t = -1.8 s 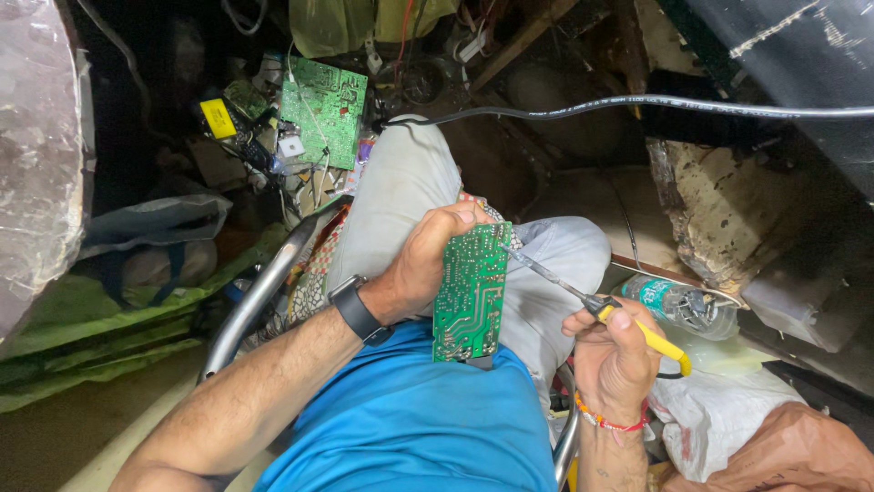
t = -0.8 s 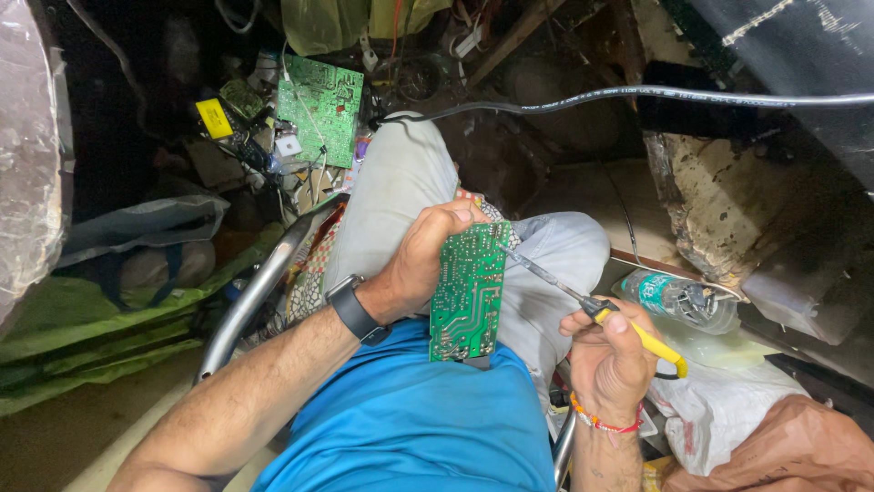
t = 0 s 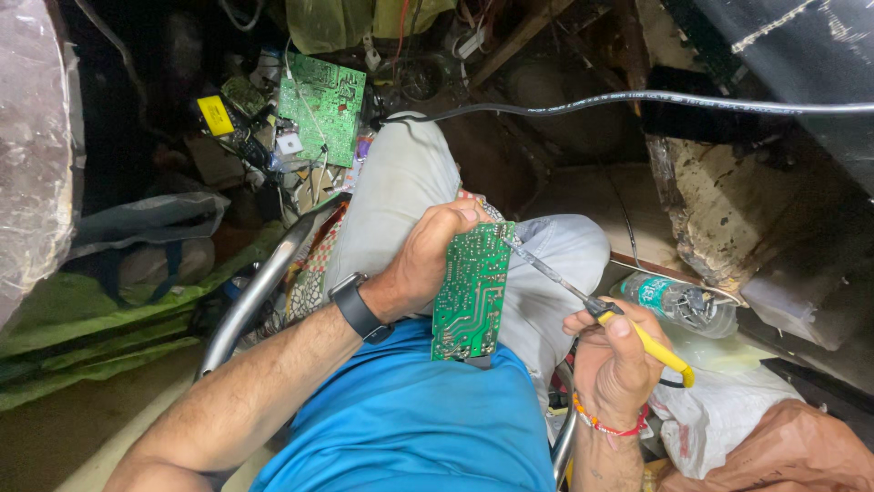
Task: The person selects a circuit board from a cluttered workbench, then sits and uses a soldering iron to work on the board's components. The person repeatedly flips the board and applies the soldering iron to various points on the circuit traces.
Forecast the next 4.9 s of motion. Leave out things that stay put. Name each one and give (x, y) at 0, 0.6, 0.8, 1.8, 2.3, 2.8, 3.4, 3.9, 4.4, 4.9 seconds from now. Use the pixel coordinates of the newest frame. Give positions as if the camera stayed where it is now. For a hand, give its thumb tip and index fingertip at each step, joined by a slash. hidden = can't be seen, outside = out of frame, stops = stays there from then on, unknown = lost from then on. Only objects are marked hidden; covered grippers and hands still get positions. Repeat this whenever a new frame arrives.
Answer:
small green circuit board: (471, 291) (472, 290) (473, 291) (486, 300) (398, 226) (432, 253) (485, 295) (531, 321) (535, 330) (486, 302)
yellow-handled soldering iron: (608, 318) (609, 324) (603, 323) (663, 371) outside outside (867, 446) (684, 376) (692, 374) (629, 353)
left hand: (469, 214)/(488, 241) (471, 213)/(490, 240) (472, 211)/(499, 237) (483, 246)/(503, 248) (389, 228)/(408, 203) unknown
right hand: (622, 323)/(610, 306) (625, 330)/(609, 314) (620, 329)/(605, 310) (689, 383)/(663, 355) outside outside (812, 384)/(791, 380) (705, 389)/(679, 380) (711, 381)/(687, 368) (655, 361)/(637, 347)

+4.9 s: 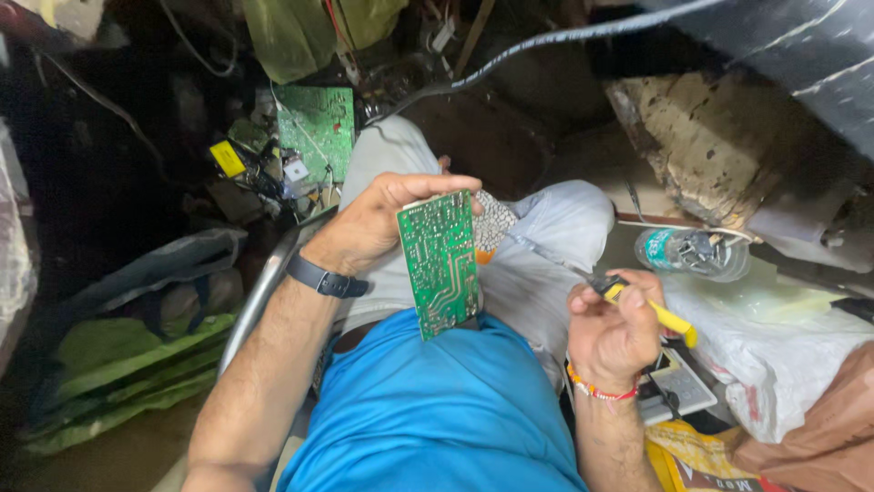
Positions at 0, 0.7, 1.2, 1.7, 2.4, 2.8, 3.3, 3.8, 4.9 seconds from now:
yellow-handled soldering iron: (615, 291) (577, 285) (574, 281) (574, 290) (581, 274) stops
right hand: (641, 294)/(624, 284) (594, 289)/(583, 270) (594, 284)/(580, 269) (586, 295)/(581, 275) (604, 278)/(586, 270) (608, 275)/(593, 268) (605, 276)/(592, 267) (607, 279)/(594, 267) (595, 277)/(589, 264)

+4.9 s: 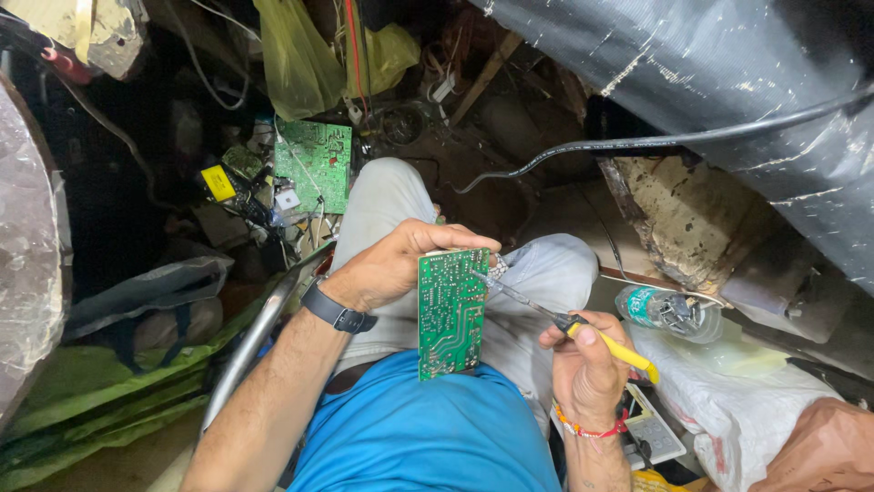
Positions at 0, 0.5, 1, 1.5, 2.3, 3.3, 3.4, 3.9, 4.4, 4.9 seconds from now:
left hand: (468, 265)/(496, 249) (476, 266)/(503, 252) (474, 267)/(501, 253) (471, 266)/(498, 255) (471, 268)/(498, 257) (471, 269)/(498, 258) (471, 270)/(496, 258) (469, 269)/(495, 258) (468, 269)/(494, 259) (455, 250)/(493, 258)
right hand: (588, 331)/(582, 318) (591, 313)/(578, 316) (593, 318)/(576, 319) (590, 325)/(576, 317) (590, 330)/(577, 318) stops

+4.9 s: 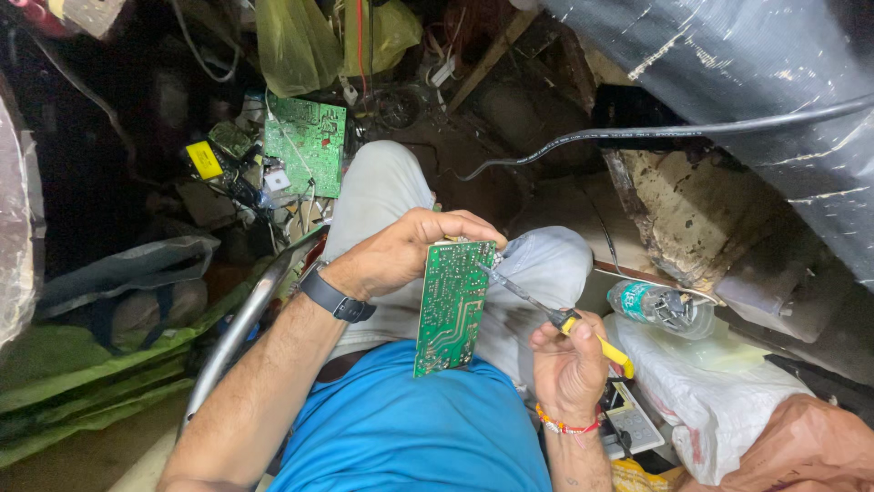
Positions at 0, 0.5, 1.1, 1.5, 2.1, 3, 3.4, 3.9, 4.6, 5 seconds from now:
left hand: (465, 238)/(500, 248) (477, 254)/(502, 248) (475, 258)/(501, 250) (476, 262)/(502, 251) (473, 264)/(500, 250) (474, 262)/(500, 248) (479, 260)/(507, 242) stops

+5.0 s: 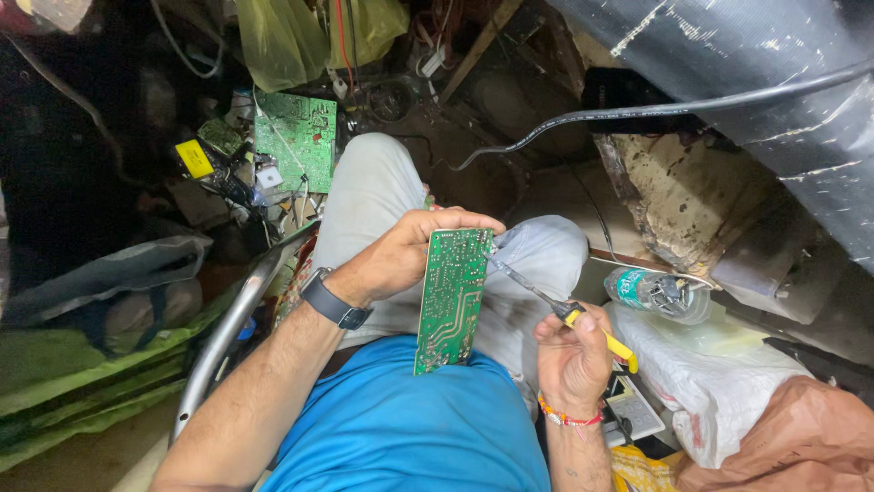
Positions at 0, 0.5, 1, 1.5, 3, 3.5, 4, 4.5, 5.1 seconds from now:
yellow-handled soldering iron: (574, 317) (575, 319) (575, 318) (577, 315) (579, 319) (577, 323) (580, 334) (583, 329) (580, 340)
left hand: (475, 252)/(501, 233) (476, 254)/(502, 234) (477, 253)/(502, 233) (479, 255)/(507, 231) (474, 254)/(482, 246) (475, 253)/(483, 244) (475, 254)/(485, 243) stops
right hand: (590, 321)/(578, 310) (593, 321)/(582, 311) (591, 321)/(580, 309) (593, 320)/(583, 307) (595, 325)/(585, 310) (594, 326)/(582, 313) (595, 338)/(591, 322) (600, 335)/(594, 319) (591, 349)/(594, 327)

